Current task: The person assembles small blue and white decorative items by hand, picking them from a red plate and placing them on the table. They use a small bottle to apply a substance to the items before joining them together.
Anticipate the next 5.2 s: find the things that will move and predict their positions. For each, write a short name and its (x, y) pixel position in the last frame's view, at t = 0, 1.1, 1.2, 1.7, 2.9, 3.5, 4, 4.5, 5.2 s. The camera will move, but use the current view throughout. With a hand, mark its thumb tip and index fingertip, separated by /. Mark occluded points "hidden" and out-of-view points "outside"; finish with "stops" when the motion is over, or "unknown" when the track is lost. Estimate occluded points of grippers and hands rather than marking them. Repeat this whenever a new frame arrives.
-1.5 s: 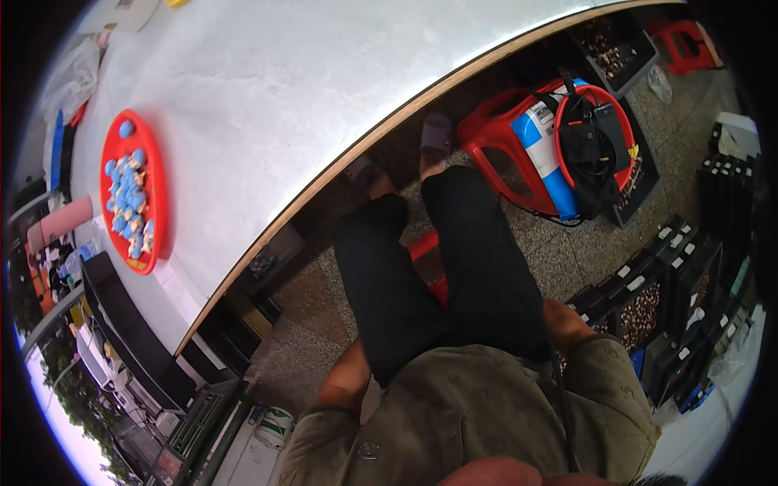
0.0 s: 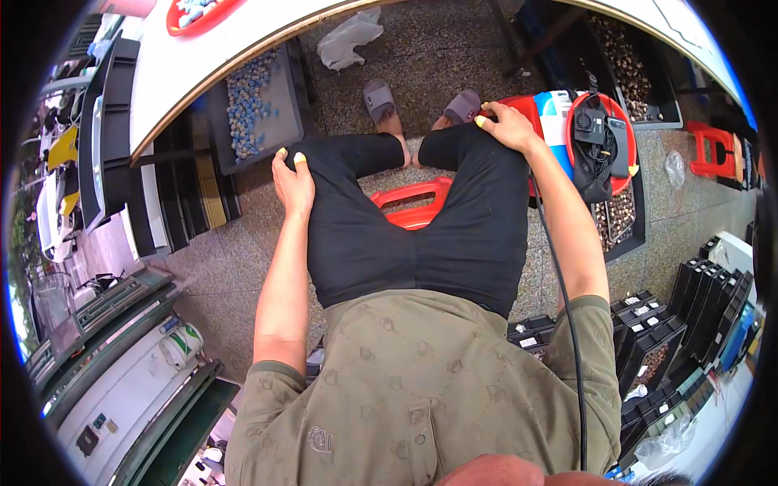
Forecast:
left hand: (299, 154)/(282, 150) (300, 152)/(282, 149) (300, 152)/(282, 149) (303, 142)/(282, 136) (313, 135)/(294, 127) (282, 160)/(269, 156) (287, 192)/(268, 183) (283, 177)/(261, 175) (407, 203)/(409, 199)
right hand: (479, 120)/(487, 107) (487, 124)/(493, 112) (487, 124)/(493, 112) (484, 120)/(491, 105) (485, 119)/(493, 104) (475, 113)/(481, 101) (457, 72)/(458, 60) (488, 83)/(486, 74) (500, 275)/(496, 280)

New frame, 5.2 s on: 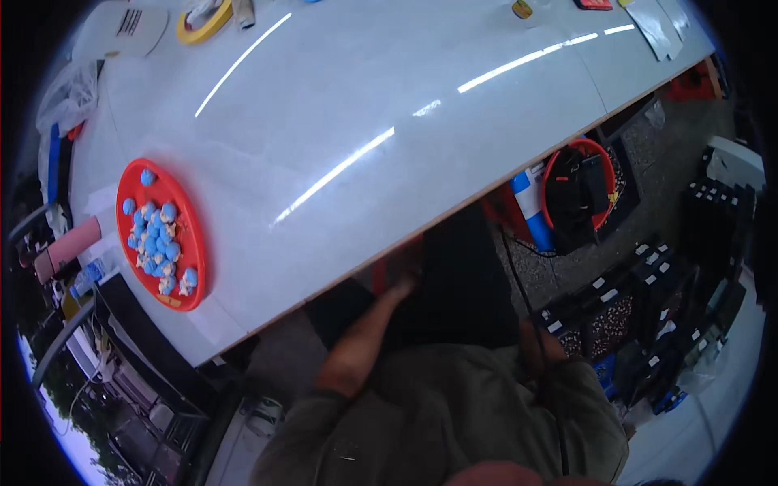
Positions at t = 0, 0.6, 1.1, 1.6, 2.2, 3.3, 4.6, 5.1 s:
small glue bottle: (524, 9) (524, 9) (524, 9) (521, 6) outside (415, 118) (376, 219) (375, 221)
blue and white figurine head: hidden hidden hidden hidden (277, 237) (324, 186) stops
left hand: (416, 271)/(417, 263) (378, 255)/(371, 240) outside outside (263, 239)/(261, 214) (320, 198)/(329, 165) (326, 193)/(335, 168) (323, 188)/(331, 165)
right hand: (512, 306)/(510, 309) (539, 251)/(537, 249) (512, 19)/outside (504, 13)/outside outside (391, 124)/(390, 84) (360, 206)/(360, 191) (361, 209)/(364, 198)

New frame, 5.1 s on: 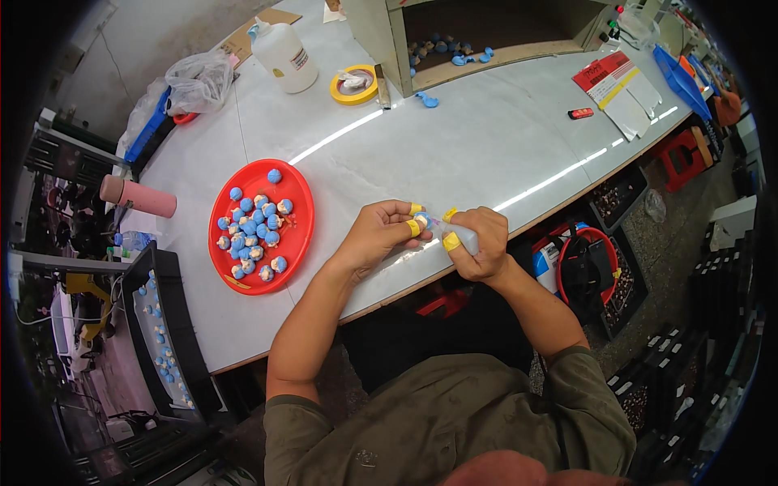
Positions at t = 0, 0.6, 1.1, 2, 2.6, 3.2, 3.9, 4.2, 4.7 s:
small glue bottle: (459, 237) (460, 237) (460, 235) (474, 229) (551, 132) (541, 138) stops
blue and white figurine head: (421, 222) (420, 221) (420, 221) (421, 218) (420, 212) (414, 208) (400, 190) stops
blue figurine cap piece: (430, 102) (430, 102) (430, 102) (430, 102) (430, 102) (430, 103) (416, 185) stops
left hand: (422, 222)/(426, 213) (420, 221)/(425, 211) (421, 222)/(426, 212) (417, 218)/(423, 209) (417, 213)/(423, 208) (413, 210)/(415, 199) (400, 194)/(397, 184) stops
right hand: (449, 233)/(454, 223) (449, 232)/(454, 222) (448, 230)/(454, 220) (460, 225)/(466, 212) (541, 138)/(549, 129) (439, 107)/(439, 91) (418, 189)/(418, 173) (416, 199)/(417, 180) (418, 202)/(417, 182)

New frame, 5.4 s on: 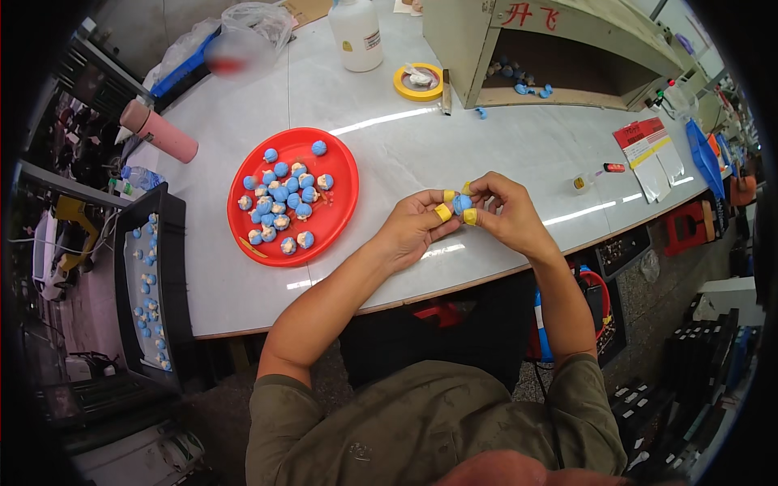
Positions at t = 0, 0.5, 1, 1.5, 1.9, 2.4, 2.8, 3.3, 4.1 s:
blue figurine cap piece: (463, 203) (463, 202) (464, 203) (462, 204) (456, 205) (446, 203) (448, 206) (448, 206) (460, 196)
right hand: (469, 213)/(471, 195) (472, 213)/(471, 194) (476, 210)/(473, 193) (470, 211)/(470, 196) (457, 205)/(460, 195) (449, 186)/(462, 203) (451, 187)/(461, 202) (451, 187)/(460, 202) (467, 198)/(466, 189)

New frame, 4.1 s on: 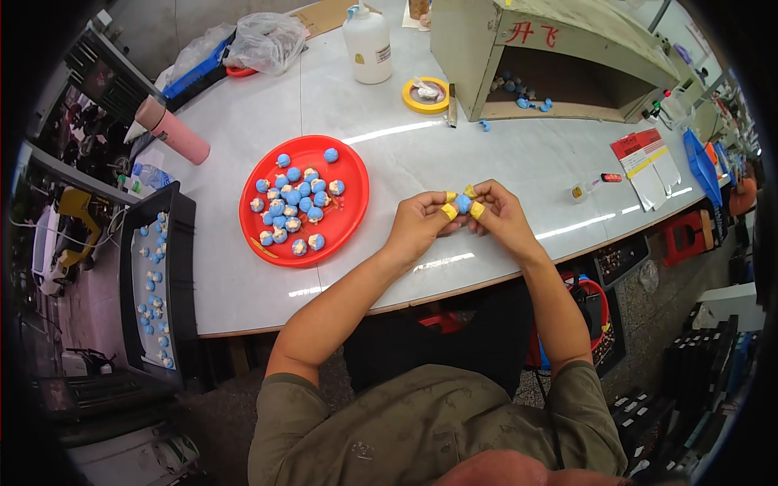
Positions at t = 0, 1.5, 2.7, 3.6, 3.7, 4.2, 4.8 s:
blue and white figurine head: (461, 205) (425, 200) hidden hidden hidden hidden hidden
blue figurine cap piece: (464, 203) (430, 195) hidden hidden hidden hidden hidden
bunch of blue and white figurine parts: (513, 89) (513, 89) (507, 101) (483, 140) (491, 143) (503, 138) (503, 138)
left hand: (455, 206)/(458, 200) (434, 201)/(429, 199) (440, 209)/(444, 189) (436, 215)/(444, 200) (438, 211)/(445, 197) (485, 172)/(493, 151) (461, 190)/(458, 183)
right hand: (471, 205)/(469, 197) (470, 201)/(465, 192) (495, 137)/(491, 114) (492, 123)/(476, 114) (505, 131)/(491, 117) (530, 187)/(532, 166) (574, 196)/(592, 188)

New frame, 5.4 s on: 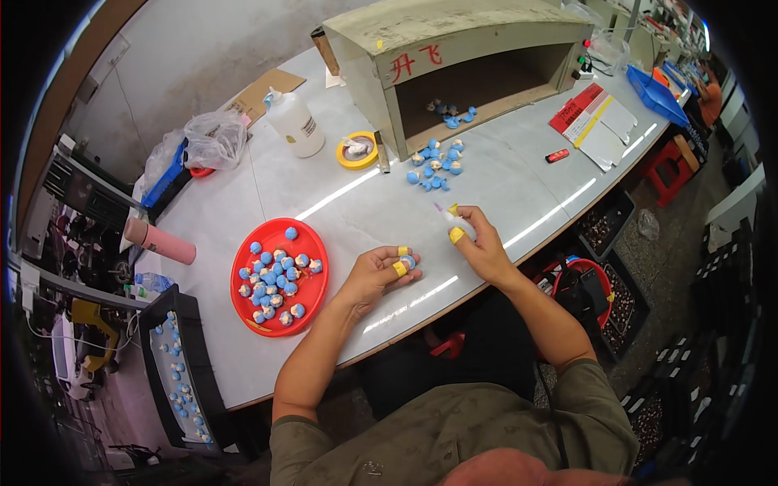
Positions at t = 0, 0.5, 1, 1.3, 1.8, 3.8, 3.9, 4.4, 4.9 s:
small glue bottle: (461, 226) (452, 270) (447, 274) (446, 275) (442, 284) (519, 191) stops
blue and white figurine head: (407, 261) (413, 269) (419, 277) (418, 276) (414, 271) (406, 258) (406, 259) (405, 248) (408, 243)
blue figurine cap piece: hidden hidden hidden hidden hidden hidden hidden (433, 211) (415, 237)
left hand: (409, 263)/(410, 252) (414, 271)/(417, 262) (417, 281)/(423, 269) (417, 278)/(422, 268) (415, 271)/(418, 264) (406, 263)/(406, 250) (406, 263)/(406, 250) (407, 250)/(404, 241) (401, 248)/(406, 236)
right hand: (453, 232)/(457, 213) (443, 272)/(443, 256) (437, 276)/(438, 263) (438, 277)/(438, 264) (432, 286)/(436, 274) (481, 198)/(479, 182) (473, 195)/(468, 178) (436, 216)/(435, 198) (418, 240)/(414, 226)

